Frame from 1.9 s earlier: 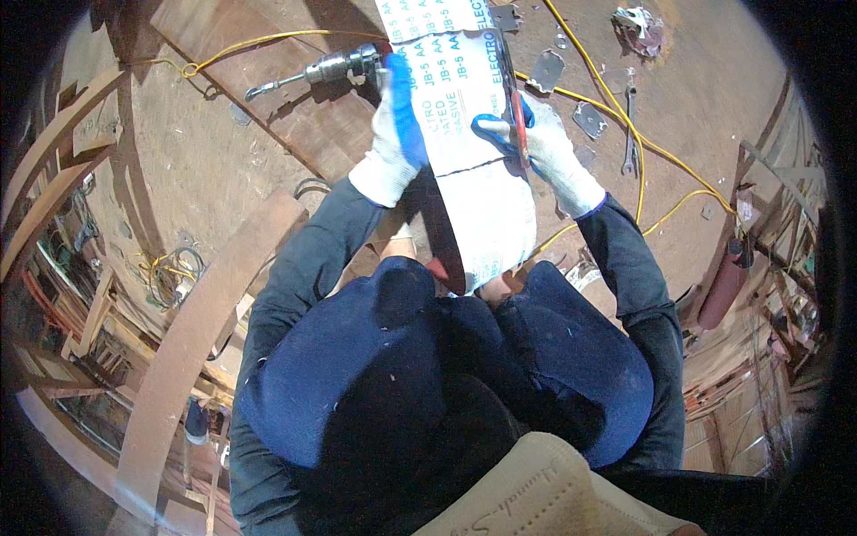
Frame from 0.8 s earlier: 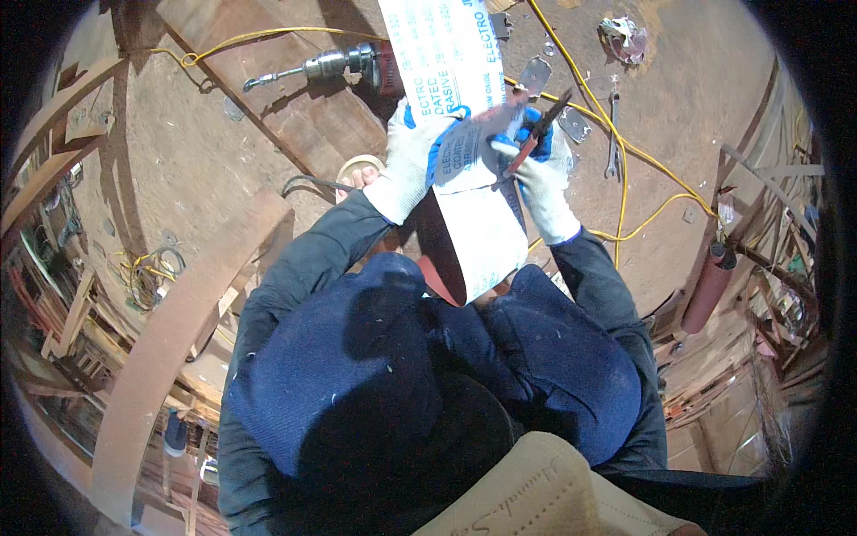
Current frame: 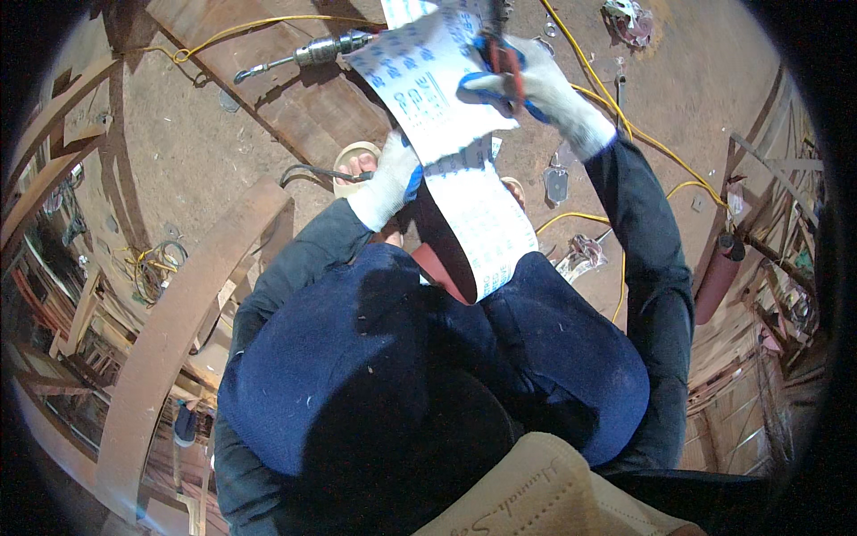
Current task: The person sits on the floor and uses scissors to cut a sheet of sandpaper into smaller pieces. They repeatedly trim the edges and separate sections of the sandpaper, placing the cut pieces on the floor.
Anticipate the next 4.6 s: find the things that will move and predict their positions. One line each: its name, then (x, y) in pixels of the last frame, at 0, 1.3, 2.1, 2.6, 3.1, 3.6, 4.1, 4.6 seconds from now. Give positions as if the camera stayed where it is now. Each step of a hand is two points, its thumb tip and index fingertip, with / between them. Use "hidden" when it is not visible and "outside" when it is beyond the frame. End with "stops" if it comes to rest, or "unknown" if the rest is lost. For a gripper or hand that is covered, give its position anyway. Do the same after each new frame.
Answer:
red-handled scissors: (502, 51) (499, 22) (530, 28) (516, 31) (518, 38) (516, 32) outside outside
long sandpaper strip from a roll: (479, 214) (455, 161) (445, 162) (444, 167) (447, 170) (428, 173) (430, 176) (413, 175)
cut sandpaper piece, printed backing: (431, 83) (433, 26) (426, 36) (424, 40) (428, 45) (416, 30) (417, 33) (389, 34)
left hand: (437, 137)/(441, 122) (396, 52)/(404, 42) (402, 69)/(406, 48) (408, 83)/(413, 64) (409, 72)/(396, 42) outside (394, 13)/(399, 11) (357, 25)/(371, 11)
right hand: (475, 87)/(481, 66) outside (473, 8)/outside (465, 11)/(454, 4) (464, 48)/(468, 26) (460, 67)/(471, 50) outside outside

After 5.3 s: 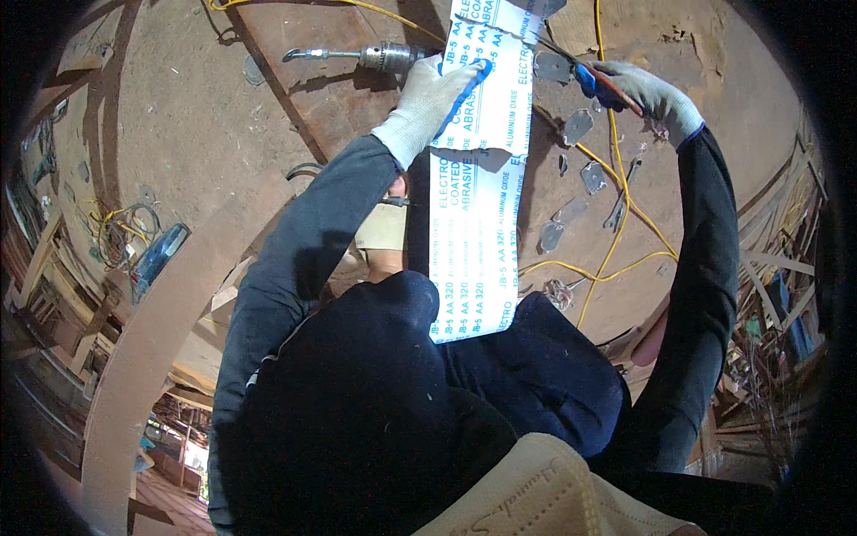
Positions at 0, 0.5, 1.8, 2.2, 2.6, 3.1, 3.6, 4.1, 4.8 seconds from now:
red-handled scissors: (584, 70) (576, 56) (630, 94) stops
long sandpaper strip from a roll: (475, 228) (465, 226) (487, 241) (543, 290) (610, 273) (631, 242) (551, 58) (708, 98) outside
cut sandpaper piece, printed backing: (487, 87) (489, 92) (485, 93) (518, 107) (659, 147) (622, 194) stops
left hand: (479, 73)/(474, 72) (473, 73)/(467, 71) (502, 92)/(498, 87) (551, 131)/(566, 122) (600, 229)/(608, 217) (719, 152)/(716, 139) (484, 32)/outside (702, 177)/(731, 155) (712, 60)/(719, 47)
right hand: (590, 86)/(578, 71) (584, 71)/(583, 70) (613, 116)/(619, 91) (594, 194)/(600, 162) (690, 247)/(690, 234) (654, 351)/(672, 315) (651, 513)/(647, 502) (668, 516)/(668, 505) (757, 354)/(745, 328)

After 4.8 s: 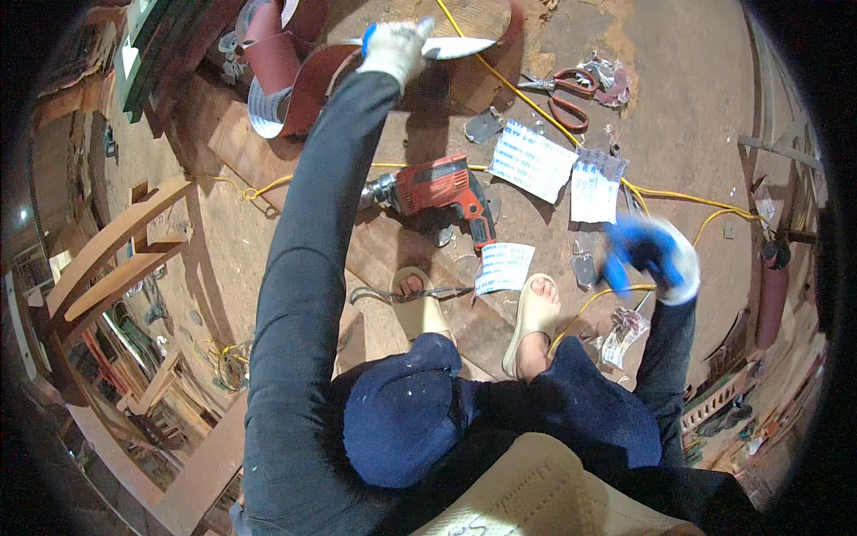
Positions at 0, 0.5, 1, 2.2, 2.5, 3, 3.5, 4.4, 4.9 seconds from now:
long sandpaper strip from a roll: (328, 70) (446, 178) (462, 237) (416, 209) (419, 212) (342, 156) (404, 204) (433, 230) (411, 218)
torn sandpaper piece, printed backing: hidden hidden hidden hidden hidden (585, 221) (606, 274) stops
left hand: (422, 51)/(420, 32) (536, 234)/(560, 209) (547, 251)/(545, 216) (538, 190)/(519, 181) (544, 197)/(521, 184) (301, 83)/(296, 98) (516, 149)/(511, 145) (541, 191)/(534, 178) (534, 181)/(513, 182)
right hand: (662, 250)/(614, 232) (552, 176)/(561, 141) (662, 266)/(641, 214) (545, 251)/(545, 245) (525, 240)/(536, 226) (554, 314)/(555, 306) (548, 250)/(550, 214) (559, 237)/(567, 191) (527, 237)/(525, 228)

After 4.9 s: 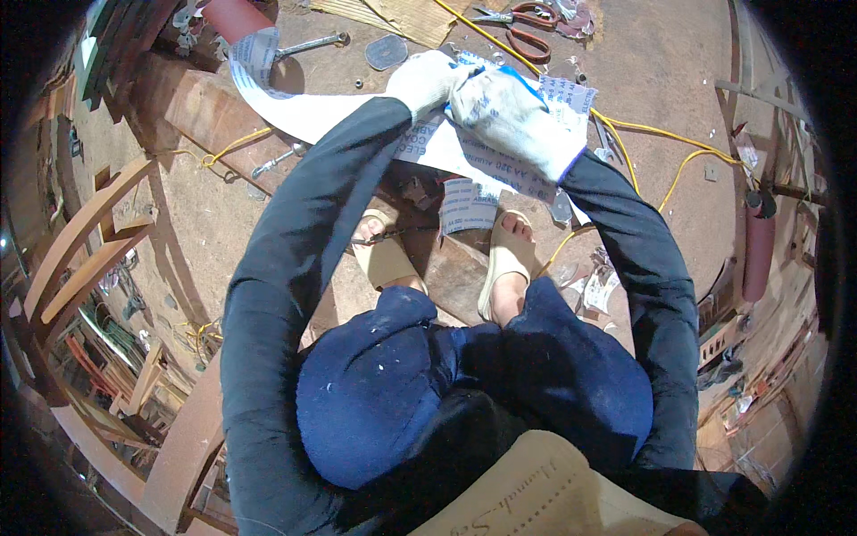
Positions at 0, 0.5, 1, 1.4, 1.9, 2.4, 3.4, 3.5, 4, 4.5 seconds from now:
long sandpaper strip from a roll: (335, 118) (294, 65) (438, 97) (446, 92) (425, 113) (391, 100) (383, 58) (371, 23) (508, 34) (458, 61)
curled red sandpaper piece: hidden (627, 170) (649, 153) stops
left hand: (473, 70)/(453, 80) outside/(359, 4) (484, 77)/(492, 66) (481, 82)/(494, 63) (482, 94)/(471, 89) (496, 100)/(478, 107) (482, 80)/(496, 65) (461, 54)/(461, 34) (508, 49)/(527, 11) (461, 40)/(461, 28)
right hand: (466, 119)/(464, 111) (515, 130)/(519, 93) (581, 118)/(575, 100) (583, 95)/(623, 37) (548, 131)/(550, 95) (501, 130)/(500, 120) (487, 125)/(481, 70) (516, 91)/(518, 55) (603, 91)/(589, 79) (588, 84)/(620, 63)

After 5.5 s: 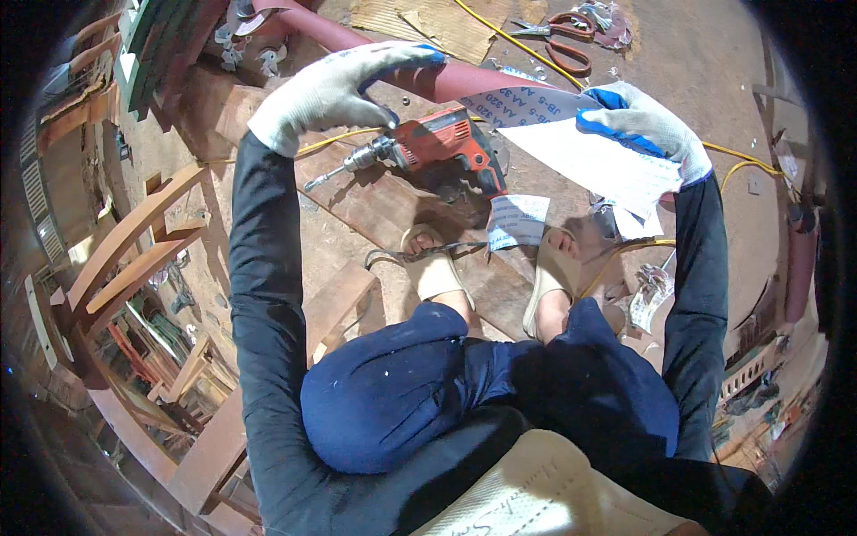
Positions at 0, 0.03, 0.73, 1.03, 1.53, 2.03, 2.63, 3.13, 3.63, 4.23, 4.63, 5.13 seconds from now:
long sandpaper strip from a roll: (455, 83) (457, 82) (409, 66) (255, 80) (448, 52) (451, 29) (427, 132) (459, 48) (412, 56) (417, 95) (439, 81) (393, 147)
torn sandpaper piece, printed backing: hidden hidden hidden (490, 283) (606, 180) (601, 187) (595, 195) stops
left hand: (384, 119)/(430, 53) (390, 117)/(432, 51) (524, 47)/(506, 45) (392, 14)/(370, 21) (564, 67)/(556, 45) (439, 35)/(407, 1) (408, 106)/(445, 92) (364, 81)/(364, 26) (525, 67)/(505, 51) (507, 47)/(482, 42) (547, 104)/(526, 92) (524, 125)/(512, 133)
right hand: (584, 119)/(576, 107) (584, 119)/(576, 108) (515, 122)/(509, 117) (546, 254)/(536, 238) (574, 137)/(569, 119) (602, 145)/(595, 130) (548, 126)/(515, 57) (585, 128)/(575, 117) (556, 169)/(555, 128) (554, 125)/(524, 126) (550, 156)/(546, 135) (532, 183)/(525, 177)

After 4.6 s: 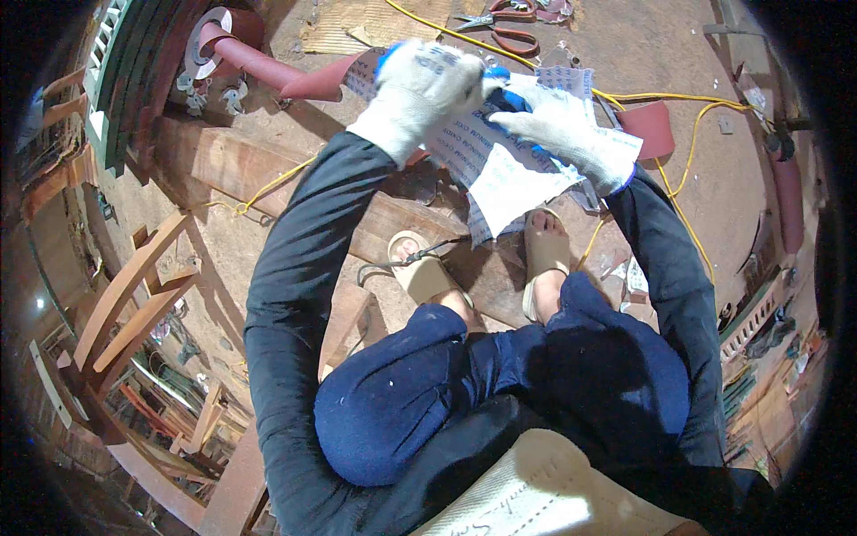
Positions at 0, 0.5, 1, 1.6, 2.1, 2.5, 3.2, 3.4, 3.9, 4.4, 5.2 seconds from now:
long sandpaper strip from a roll: (368, 78) (344, 151) (370, 155) (367, 151) (164, 90) (253, 156) (269, 125) stops
larger torn sandpaper piece: hidden hidden hidden hidden (527, 275) (535, 164) (602, 151) (625, 156) (483, 177) (447, 162) (490, 156)
red corded power drill: (414, 137) (414, 137) (414, 137) (414, 137) (414, 137) (414, 137) (413, 139) (392, 137) stops
left hand: (479, 75)/(458, 69) (470, 104)/(461, 115) (478, 113)/(474, 115) (482, 108)/(479, 117) (209, 104)/(202, 108) (353, 167)/(343, 148) (436, 271)/(439, 249) (484, 262)/(470, 233) (457, 204)/(459, 198) (444, 168)/(455, 157) (457, 162)/(481, 148)
right hand: (493, 124)/(488, 105) (488, 158)/(480, 154) (479, 166)/(489, 170) (489, 149)/(484, 150) (504, 239)/(501, 224) (566, 139)/(568, 123) (640, 157)/(632, 156) (655, 169)/(646, 166) (530, 206)/(519, 197) (487, 188)/(490, 189) (492, 185)/(498, 156)

